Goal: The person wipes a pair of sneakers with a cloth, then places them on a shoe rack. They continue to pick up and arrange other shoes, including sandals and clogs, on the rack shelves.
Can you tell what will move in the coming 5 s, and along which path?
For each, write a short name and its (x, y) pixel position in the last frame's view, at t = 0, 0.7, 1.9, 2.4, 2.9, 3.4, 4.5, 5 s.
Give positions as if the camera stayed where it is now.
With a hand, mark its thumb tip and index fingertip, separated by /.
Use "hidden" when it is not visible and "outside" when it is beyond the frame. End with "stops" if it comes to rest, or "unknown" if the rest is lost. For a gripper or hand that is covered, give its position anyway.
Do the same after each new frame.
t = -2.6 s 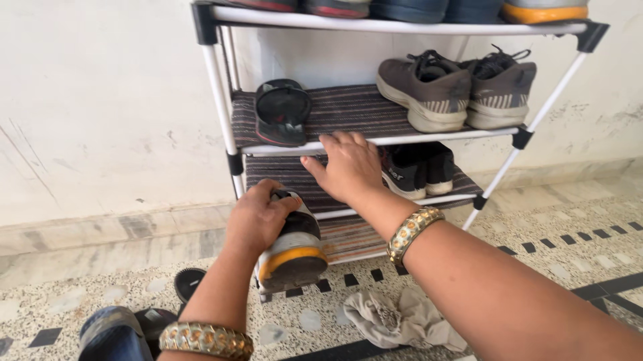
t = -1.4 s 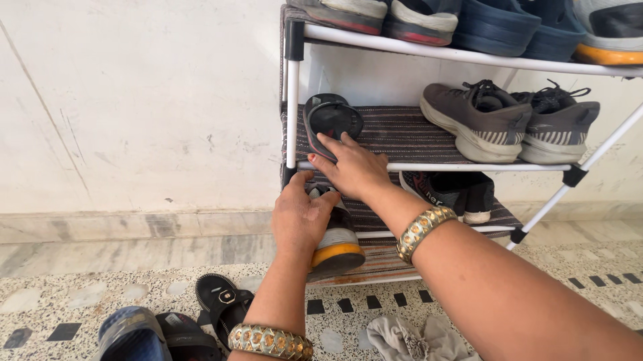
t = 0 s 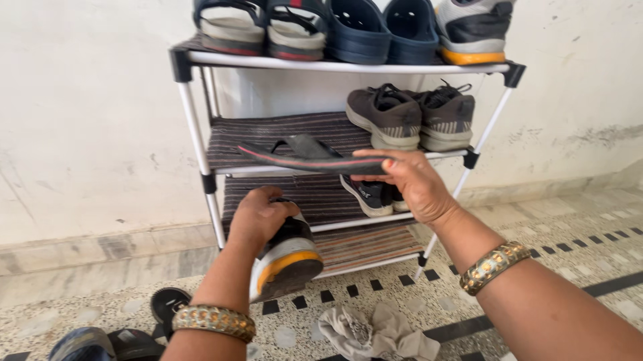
black flip-flop: (313, 158) (351, 209) (314, 292) (301, 293) (317, 345) (317, 345) hidden hidden
grey sneaker with orange sole: (284, 256) (257, 280) (226, 300) (256, 315) (265, 307) (305, 274) (443, 148) (543, 11)
left hand: (294, 210)/(281, 193) (273, 240)/(268, 237) (243, 264)/(243, 261) (271, 286)/(266, 283) (288, 269)/(276, 269) (320, 215)/(315, 218) (448, 66)/(428, 70) outside
right hand: (384, 161)/(355, 158) (409, 190)/(380, 194) (324, 284)/(323, 286) (302, 315)/(303, 294) (298, 262)/(291, 251) (310, 241)/(304, 201) (425, 101)/(412, 101) outside

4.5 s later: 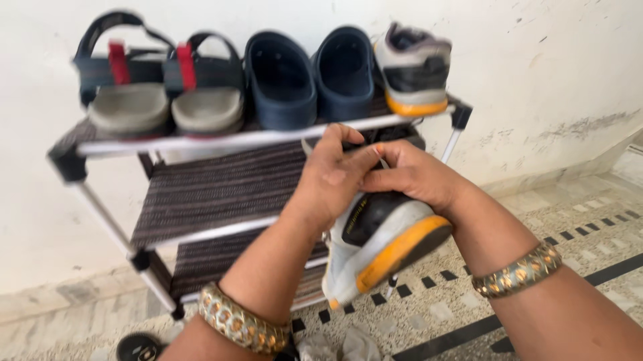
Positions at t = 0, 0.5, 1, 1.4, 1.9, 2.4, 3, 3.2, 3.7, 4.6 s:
grey sneaker with orange sole: (380, 236) (471, 108) outside outside outside outside outside outside outside outside
grey sneaker with orange sole: (412, 70) (412, 70) (412, 70) (412, 70) (412, 70) (382, 86) (383, 115) (389, 116) (387, 93) outside
left hand: (380, 148)/(365, 142) outside/(425, 3) outside outside outside outside (468, 57)/(447, 78) (492, 88)/(460, 97) (439, 6)/(441, 20) outside
right hand: (359, 183)/(349, 176) (428, 54)/(416, 65) outside outside outside outside outside outside outside outside

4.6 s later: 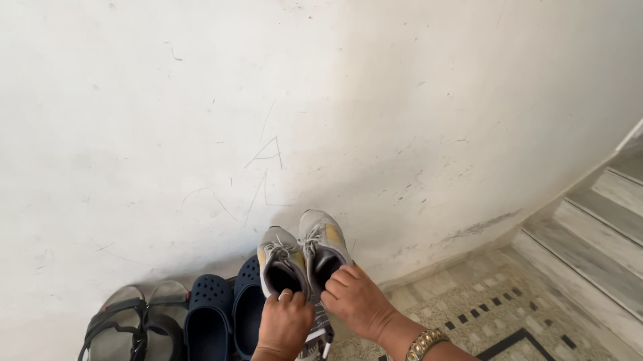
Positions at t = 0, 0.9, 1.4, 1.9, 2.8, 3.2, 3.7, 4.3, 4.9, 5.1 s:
grey sneaker with orange sole: (325, 251) (333, 273) (333, 276) (341, 275) (347, 273) (326, 274) (290, 293) (237, 318) (237, 336) (243, 331)
grey sneaker with orange sole: (282, 265) (282, 275) (287, 288) (296, 304) (292, 312) (290, 356) (290, 356) (290, 356) (288, 321) (288, 318)
left hand: (303, 313)/(300, 319) (297, 297)/(302, 286) (295, 295)/(304, 283) (306, 317)/(307, 315) (301, 359)/(301, 347) (302, 295)/(283, 276) (303, 318)/(285, 263) (253, 355)/(236, 314) outside outside
right hand: (326, 303)/(330, 303) (333, 274)/(335, 266) (334, 278)/(337, 268) (344, 275)/(352, 267) (352, 271)/(360, 263) (328, 270)/(336, 259) (285, 284)/(289, 273) (248, 335)/(241, 299) outside/(277, 351) outside/(282, 358)

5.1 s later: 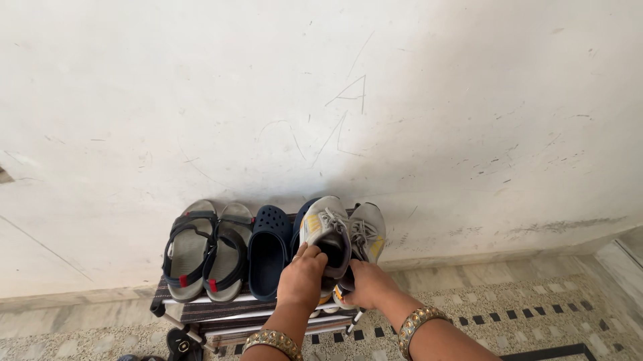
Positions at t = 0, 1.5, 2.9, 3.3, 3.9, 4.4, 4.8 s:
grey sneaker with orange sole: (325, 239) (332, 236) (332, 180) (343, 203) (355, 217) (357, 208) (355, 203)
grey sneaker with orange sole: (365, 241) (368, 244) (377, 195) (381, 215) (390, 235) (385, 236) (384, 228)
left hand: (315, 276)/(323, 266) (320, 281)/(326, 274) (318, 205)/(328, 193) (326, 207)/(337, 194) (354, 209)/(352, 200) (353, 204)/(358, 194) (351, 198)/(353, 178)
right hand: (346, 302)/(353, 272) (365, 275)/(369, 272) (380, 198)/(356, 191) (386, 206)/(366, 202) (398, 215)/(371, 200) (364, 233)/(367, 200) (355, 214)/(368, 202)

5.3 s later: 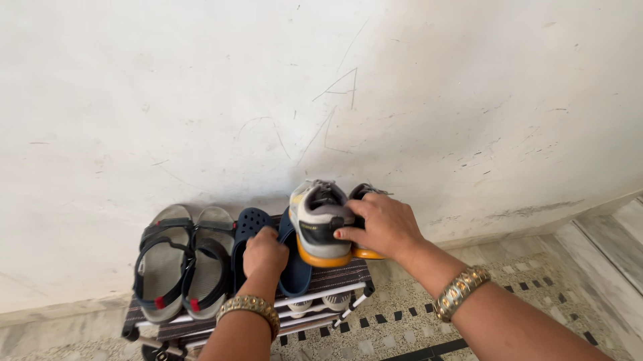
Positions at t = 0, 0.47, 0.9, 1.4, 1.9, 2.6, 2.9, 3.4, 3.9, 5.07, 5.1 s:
grey sneaker with orange sole: (320, 223) (316, 220) (317, 223) (321, 226) (324, 226) (307, 210) (286, 224) (272, 242) (267, 248) (268, 254) (268, 254)
grey sneaker with orange sole: (368, 213) (352, 185) (352, 186) (359, 190) (363, 190) (349, 194) (323, 207) (303, 219) (306, 229) (305, 237) (302, 237)
navy blue clog: (248, 236) (251, 245) (252, 248) (256, 252) (260, 245) (176, 250) (147, 270) (132, 276) (137, 268) stops
navy blue clog: (292, 261) (292, 252) (299, 258) (297, 248) (303, 249) (242, 225) (214, 245) (194, 253) (201, 241) (199, 247) (198, 247)
left hand: (279, 246)/(275, 234) (295, 250)/(271, 233) (292, 246)/(279, 238) (291, 253)/(280, 248) (286, 238)/(281, 238) (219, 227)/(213, 225) (194, 246)/(188, 242) (177, 262)/(169, 256) (179, 263)/(170, 256) (188, 264)/(181, 258) (188, 264)/(181, 258)
right hand: (336, 238)/(351, 215) (339, 241)/(346, 219) (342, 244)/(348, 221) (346, 245)/(355, 223) (347, 242)/(357, 222) (329, 227)/(343, 202) (303, 242)/(317, 221) (287, 262)/(293, 244) (288, 284)/(283, 270) (315, 272)/(327, 241) (314, 272)/(325, 240)

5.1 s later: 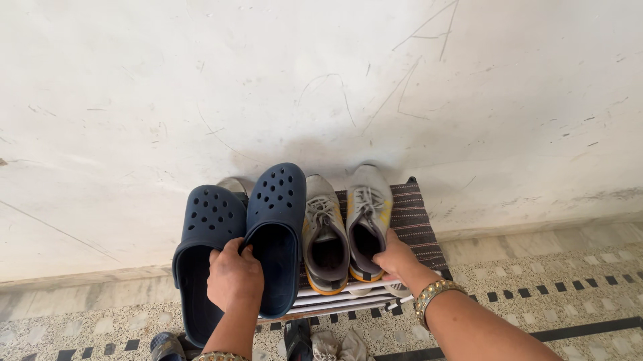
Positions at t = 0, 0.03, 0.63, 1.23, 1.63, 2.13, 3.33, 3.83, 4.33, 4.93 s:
grey sneaker with orange sole: (369, 223) (365, 223) (360, 225) (358, 321) stops
navy blue clog: (206, 259) (206, 259) (211, 258) (242, 227) (282, 202) (290, 207) (265, 232) (283, 218) (305, 197) (334, 210)
navy blue clog: (274, 237) (274, 237) (280, 236) (320, 203) (374, 200) (385, 199) (356, 146) (362, 132) (370, 113) (405, 110)
left hand: (248, 247)/(240, 240) (248, 248)/(240, 241) (254, 245)/(246, 238) (288, 211)/(278, 203) (335, 211)/(320, 180) (357, 206)/(329, 179) (325, 169)/(331, 204) (333, 160)/(349, 199) (341, 149)/(358, 172) (369, 143)/(383, 176)
right hand: (374, 259)/(386, 227) (374, 260)/(384, 225) (335, 245)/(347, 206) (352, 207)/(341, 216) (382, 233)/(382, 212) (400, 226)/(397, 214) (410, 183)/(387, 192) (361, 236)/(364, 204) (350, 243)/(353, 209) (366, 212)/(383, 190)

